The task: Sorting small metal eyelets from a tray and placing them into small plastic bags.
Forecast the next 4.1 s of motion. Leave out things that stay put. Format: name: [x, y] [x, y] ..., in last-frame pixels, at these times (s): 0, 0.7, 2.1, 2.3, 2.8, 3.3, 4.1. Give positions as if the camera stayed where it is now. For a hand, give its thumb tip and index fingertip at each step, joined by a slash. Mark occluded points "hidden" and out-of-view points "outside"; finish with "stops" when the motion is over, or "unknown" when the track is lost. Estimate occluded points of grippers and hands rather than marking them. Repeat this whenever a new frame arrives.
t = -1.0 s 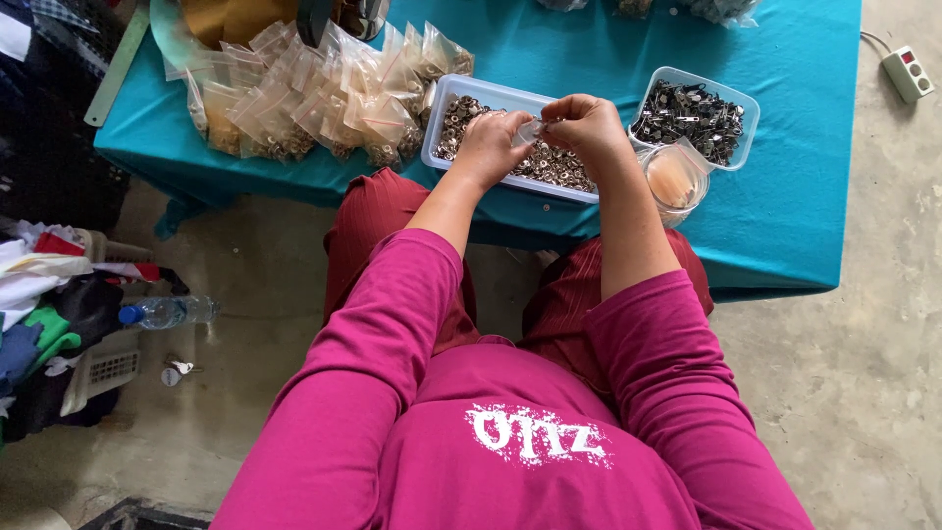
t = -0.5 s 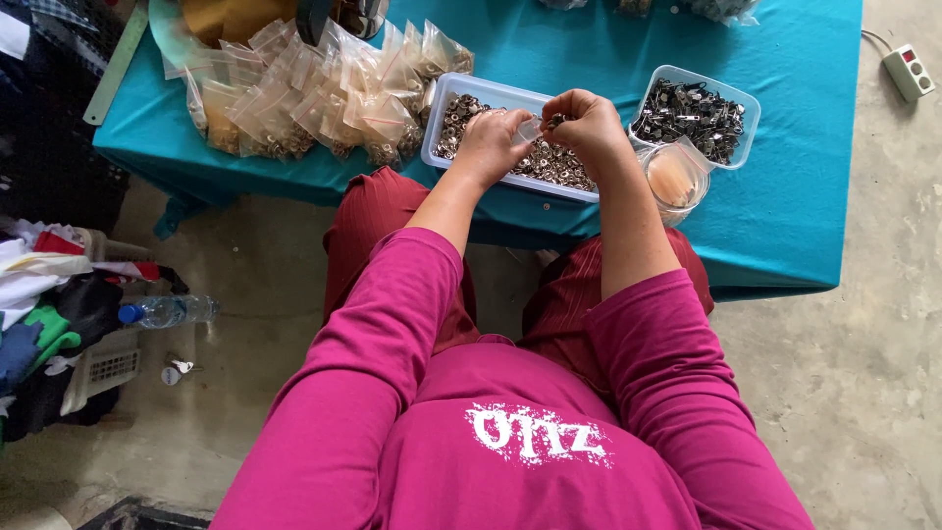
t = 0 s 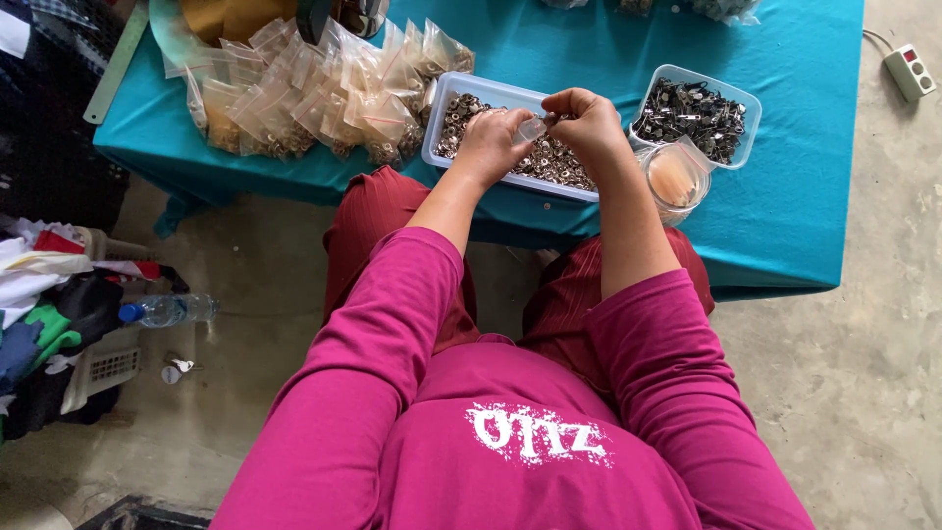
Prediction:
small clear zip bag: [528, 130] [529, 129] [529, 130] [528, 131] [526, 131] [526, 129] [503, 108]
left hand: [533, 146]/[533, 118] [532, 144]/[532, 119] [530, 143]/[531, 121] [529, 145]/[530, 121] [528, 142]/[528, 123] [529, 144]/[527, 117] [521, 120]/[516, 97]
right hand: [551, 131]/[541, 105] [544, 133]/[539, 110] [557, 127]/[536, 107] [553, 122]/[536, 107] [544, 133]/[518, 90] [539, 95]/[534, 79] [554, 213]/[552, 208]

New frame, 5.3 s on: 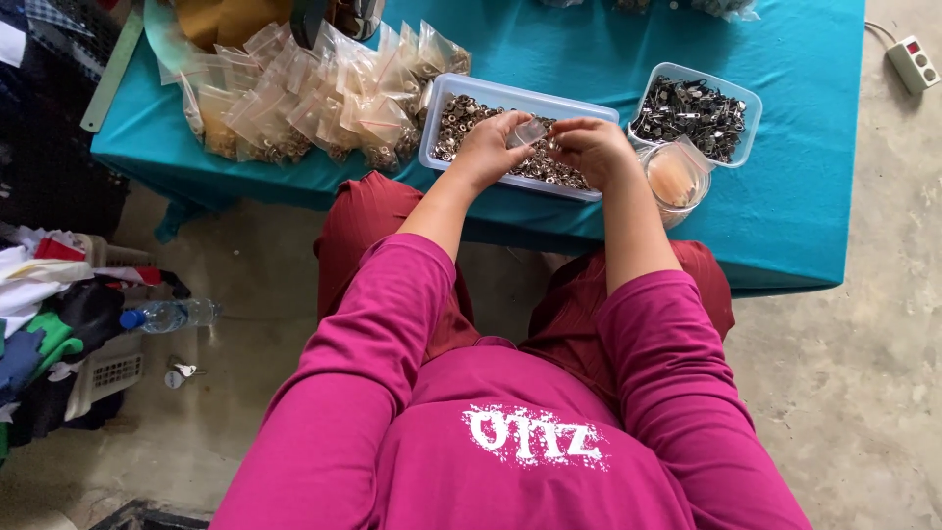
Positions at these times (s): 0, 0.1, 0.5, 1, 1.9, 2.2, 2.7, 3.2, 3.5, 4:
small clear zip bag: [525, 134] [524, 134] [530, 140] [528, 139] [528, 139] [528, 139] [524, 133] [542, 106] [542, 118] [526, 123]
left hand: [530, 151]/[531, 120] [529, 151]/[530, 120] [534, 157]/[538, 127] [535, 156]/[535, 124] [534, 156]/[535, 126] [533, 154]/[535, 126] [535, 144]/[535, 117] [545, 137]/[559, 112] [551, 152]/[561, 138] [528, 99]/[534, 100]
right hand: [556, 139]/[553, 124] [567, 127]/[565, 114] [560, 127]/[557, 115] [554, 135]/[543, 118] [547, 131]/[536, 120] [549, 131]/[536, 121] [535, 141]/[528, 140] [559, 87]/[580, 45] [555, 94]/[560, 98] [562, 122]/[562, 108]

